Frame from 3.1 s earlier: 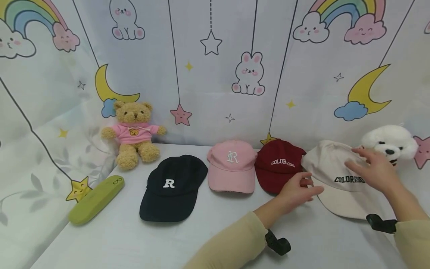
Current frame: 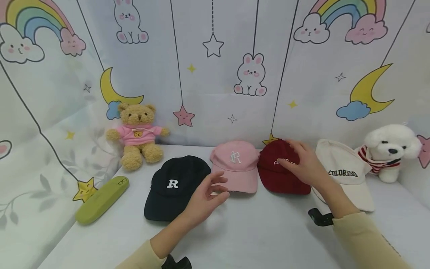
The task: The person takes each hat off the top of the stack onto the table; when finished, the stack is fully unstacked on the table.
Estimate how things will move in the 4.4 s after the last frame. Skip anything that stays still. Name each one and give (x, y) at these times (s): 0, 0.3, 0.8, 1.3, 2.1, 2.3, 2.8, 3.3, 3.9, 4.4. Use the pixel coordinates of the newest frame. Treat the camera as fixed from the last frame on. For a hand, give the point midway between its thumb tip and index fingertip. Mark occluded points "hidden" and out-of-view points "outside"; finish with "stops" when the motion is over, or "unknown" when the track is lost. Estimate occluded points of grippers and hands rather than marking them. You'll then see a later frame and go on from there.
black cap with white R: (176, 188) (176, 188) (176, 188) (176, 188) (176, 188) (176, 188) (171, 186) (171, 185) (182, 169) (188, 161)
left hand: (227, 184) (203, 182) (172, 183) (150, 185) (151, 196) (151, 196) (151, 197) (151, 194) (162, 176) (169, 167)
right hand: (285, 151) (260, 152) (224, 153) (199, 155) (190, 167) (188, 166) (183, 163) (184, 161) (195, 146) (201, 140)

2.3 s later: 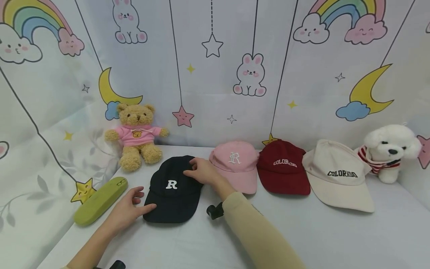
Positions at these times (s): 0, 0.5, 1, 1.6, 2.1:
black cap with white R: (175, 189) (170, 187) (170, 186) (181, 170) (187, 161)
left hand: (150, 197) (150, 198) (150, 195) (161, 177) (168, 168)
right hand: (187, 167) (182, 163) (183, 162) (194, 147) (201, 141)

